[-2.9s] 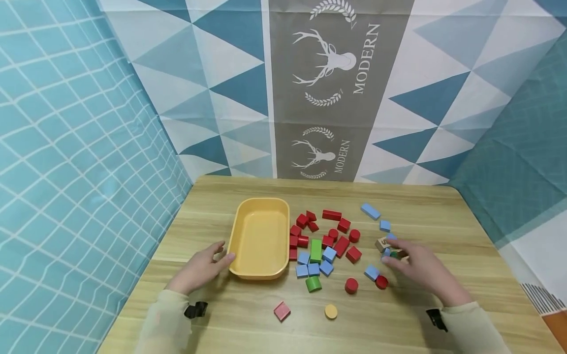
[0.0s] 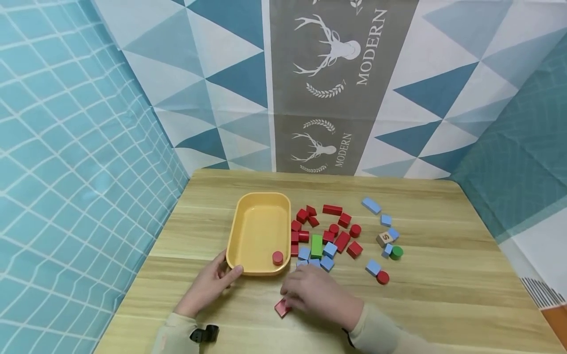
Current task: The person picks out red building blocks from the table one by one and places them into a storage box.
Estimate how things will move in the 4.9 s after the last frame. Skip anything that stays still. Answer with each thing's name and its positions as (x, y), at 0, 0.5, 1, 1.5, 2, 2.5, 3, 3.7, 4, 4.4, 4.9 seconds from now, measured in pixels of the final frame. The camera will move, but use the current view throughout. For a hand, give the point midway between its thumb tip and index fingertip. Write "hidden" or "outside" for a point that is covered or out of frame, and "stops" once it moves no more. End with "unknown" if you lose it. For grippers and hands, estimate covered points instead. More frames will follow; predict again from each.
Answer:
red square block: (282, 308) (282, 309) (269, 281) (268, 243) (273, 246) (279, 249) stops
red square block: (354, 250) (354, 250) (354, 250) (354, 250) (354, 250) (354, 250) (354, 250) (343, 241) (290, 244) (261, 261) (266, 264)
right hand: (277, 301) (278, 317) (265, 289) (263, 251) (265, 247) (338, 233) (350, 251) (336, 247) (284, 250) (253, 266) (261, 266)

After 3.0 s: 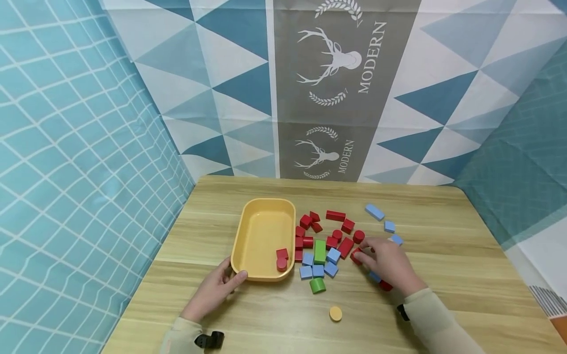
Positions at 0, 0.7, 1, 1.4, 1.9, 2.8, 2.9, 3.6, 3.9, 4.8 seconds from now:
red square block: (357, 256) (346, 246) (293, 248) (265, 266) (269, 269) stops
red cylinder block: (385, 285) (385, 285) (385, 285) (385, 285) (385, 285) (385, 285) (385, 283) (384, 281) (379, 278) (280, 230)
right hand: (353, 256) (339, 252) (288, 254) (257, 270) (265, 270) (384, 276) (383, 283) (380, 290) (372, 285) (274, 236)

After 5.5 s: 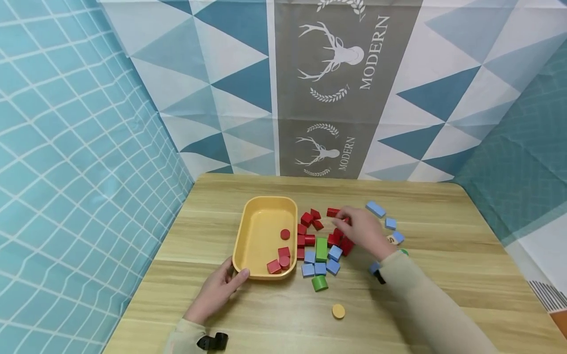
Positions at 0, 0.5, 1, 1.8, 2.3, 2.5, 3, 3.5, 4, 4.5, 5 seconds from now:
red rectangular block: (346, 246) (346, 246) (346, 244) (297, 236) (249, 257) (251, 258) (256, 262) stops
red cylinder block: (361, 234) (361, 234) (361, 234) (361, 234) (361, 234) (361, 234) (361, 234) (361, 234) (362, 233) (360, 233) (295, 238)
right hand: (330, 225) (344, 251) (341, 254) (292, 247) (245, 267) (245, 267) (246, 272) (291, 240) (359, 235) (354, 236) (286, 242)

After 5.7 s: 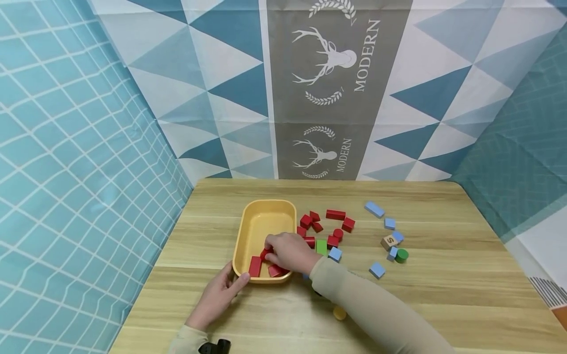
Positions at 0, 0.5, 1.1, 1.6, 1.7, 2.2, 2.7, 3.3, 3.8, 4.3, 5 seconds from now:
long red block: (336, 214) (336, 214) (336, 214) (336, 214) (332, 214) (331, 205) (302, 223) (267, 245) stops
right hand: (261, 257) (261, 256) (262, 255) (326, 215) (333, 215) (328, 209) unknown

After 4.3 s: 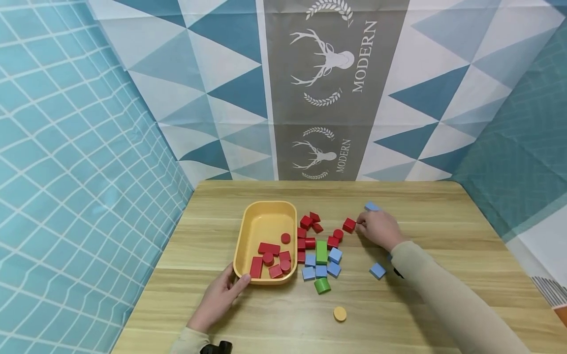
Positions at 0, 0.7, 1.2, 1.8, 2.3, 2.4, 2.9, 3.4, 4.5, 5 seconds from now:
red cube block: (349, 225) (344, 224) (308, 215) (278, 241) (280, 239) stops
red cylinder block: (338, 235) (338, 235) (338, 235) (338, 235) (338, 235) (338, 235) (338, 235) hidden (281, 250) hidden
right hand: (354, 226) (340, 230) (302, 221) (276, 245) (276, 244) (275, 243) (278, 234) (323, 232) (272, 254) (276, 246)

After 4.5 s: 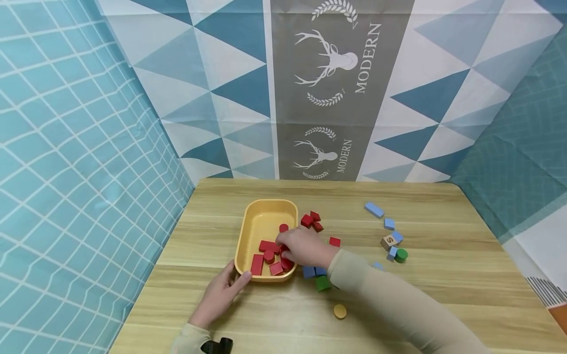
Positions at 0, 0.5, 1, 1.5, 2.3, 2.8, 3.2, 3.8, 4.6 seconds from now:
red cube block: (335, 242) (335, 242) (335, 242) (335, 242) (333, 242) (335, 241) (337, 240) (289, 244) (285, 238)
right hand: (274, 251) (278, 244) (278, 246) (277, 241) (328, 244) (332, 244) (333, 244) (283, 248) (282, 242)

